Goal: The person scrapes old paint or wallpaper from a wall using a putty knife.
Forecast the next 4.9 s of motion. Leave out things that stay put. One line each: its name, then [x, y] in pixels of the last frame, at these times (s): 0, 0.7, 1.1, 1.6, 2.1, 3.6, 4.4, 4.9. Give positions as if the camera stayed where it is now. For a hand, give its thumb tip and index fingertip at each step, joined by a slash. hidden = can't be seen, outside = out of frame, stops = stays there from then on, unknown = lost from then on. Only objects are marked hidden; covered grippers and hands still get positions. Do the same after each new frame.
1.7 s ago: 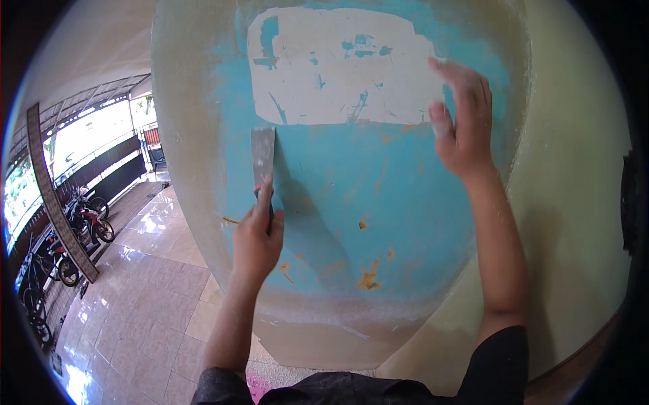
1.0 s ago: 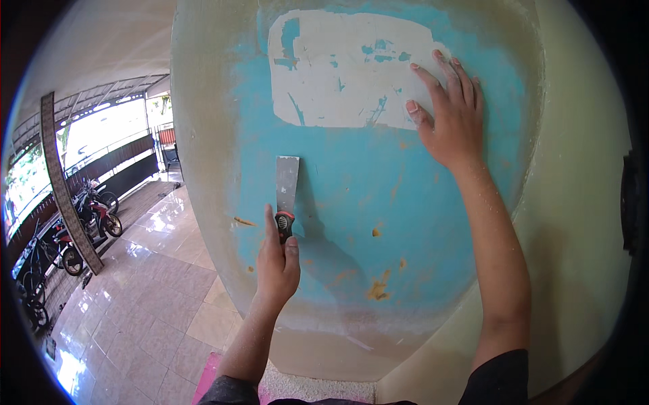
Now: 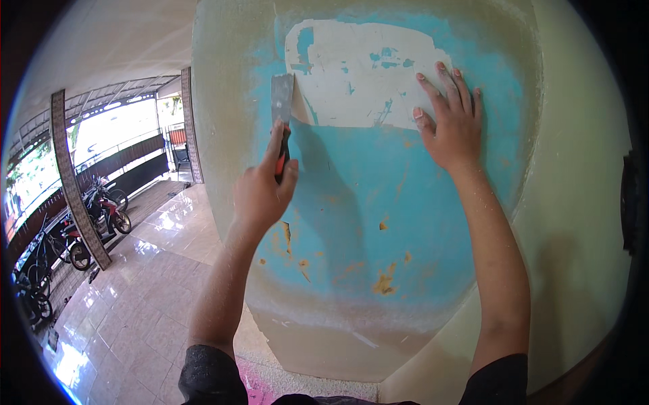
putty knife with black and orange handle: [280, 124] [281, 90] [290, 206] [275, 106] [280, 102] [285, 71] [289, 66] [290, 63]
left hand: [287, 157]/[273, 115] [289, 130]/[275, 92] [301, 236]/[286, 200] [281, 144]/[272, 107] [287, 136]/[279, 101] [290, 102]/[284, 72] [297, 99]/[289, 70] [296, 93]/[290, 64]

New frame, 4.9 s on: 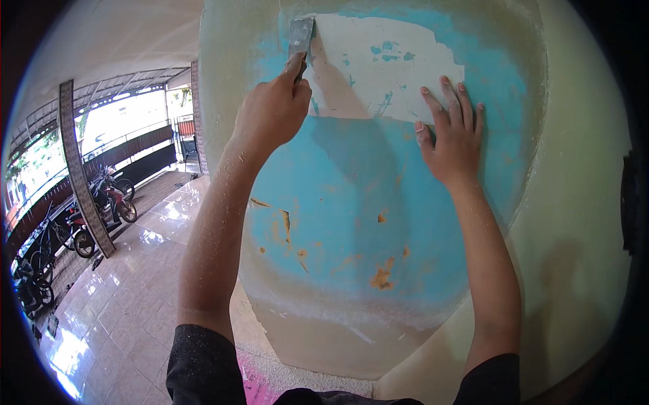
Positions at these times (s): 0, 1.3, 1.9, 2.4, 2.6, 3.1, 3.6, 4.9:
putty knife with black and orange handle: [297, 55] [320, 239] [391, 232] [452, 189] [459, 187] [481, 175] [492, 171] [437, 187]
left hand: [302, 83]/[298, 56] [327, 271]/[315, 239] [344, 251]/[344, 216] [306, 206]/[295, 180] [304, 207]/[293, 180] [302, 197]/[290, 170] [302, 146]/[291, 112] [309, 152]/[298, 116]
right hand: [424, 123]/[425, 91] [382, 278]/[395, 255] [394, 280]/[408, 255] [440, 237]/[457, 222] [452, 234]/[468, 218] [486, 226]/[497, 205] [505, 218]/[512, 194] [421, 237]/[439, 217]

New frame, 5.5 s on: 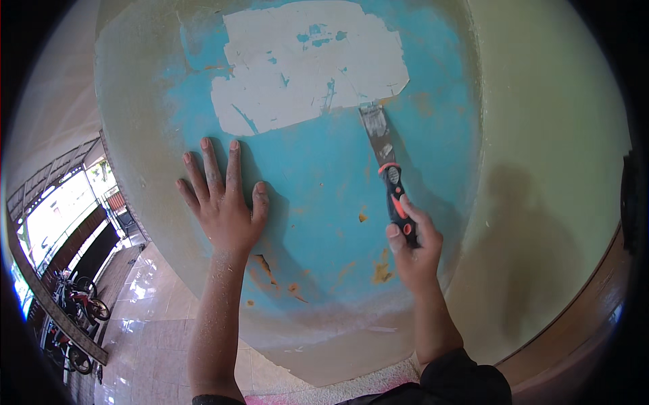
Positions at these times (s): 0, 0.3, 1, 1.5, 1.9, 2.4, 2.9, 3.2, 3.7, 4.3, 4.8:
putty knife with black and orange handle: [389, 168] [385, 167] [364, 177] [383, 160] [397, 154] [407, 155] [423, 106] [434, 117] [436, 87] [438, 92] [442, 68]
right hand: [390, 227]/[402, 199] [386, 226]/[397, 198] [363, 235]/[374, 205] [380, 216]/[396, 188] [387, 211]/[404, 186] [393, 201]/[411, 178] [424, 158]/[435, 129] [439, 163]/[447, 135] [451, 136]/[452, 109] [453, 135]/[453, 108] [465, 108]/[460, 82]

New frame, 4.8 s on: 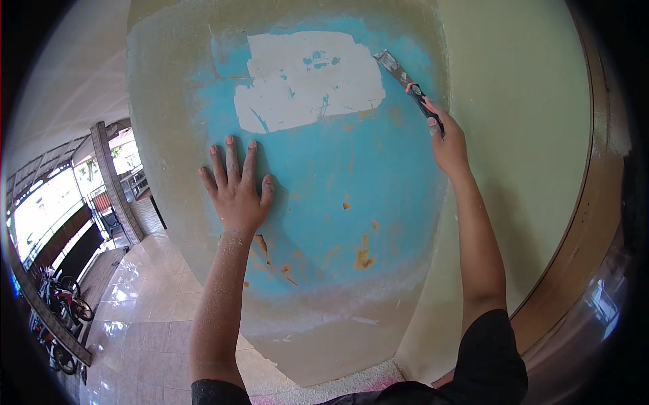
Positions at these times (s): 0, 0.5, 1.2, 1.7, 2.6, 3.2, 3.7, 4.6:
putty knife with black and orange handle: [411, 87] [405, 75] [406, 149] [406, 161] [408, 107] [405, 78] [382, 50] [314, 204]
right hand: [429, 118]/[425, 97] [429, 105]/[423, 85] [408, 184]/[414, 165] [410, 195]/[413, 177] [426, 144]/[425, 119] [432, 110]/[425, 85] [414, 81]/[403, 57] [328, 254]/[327, 219]

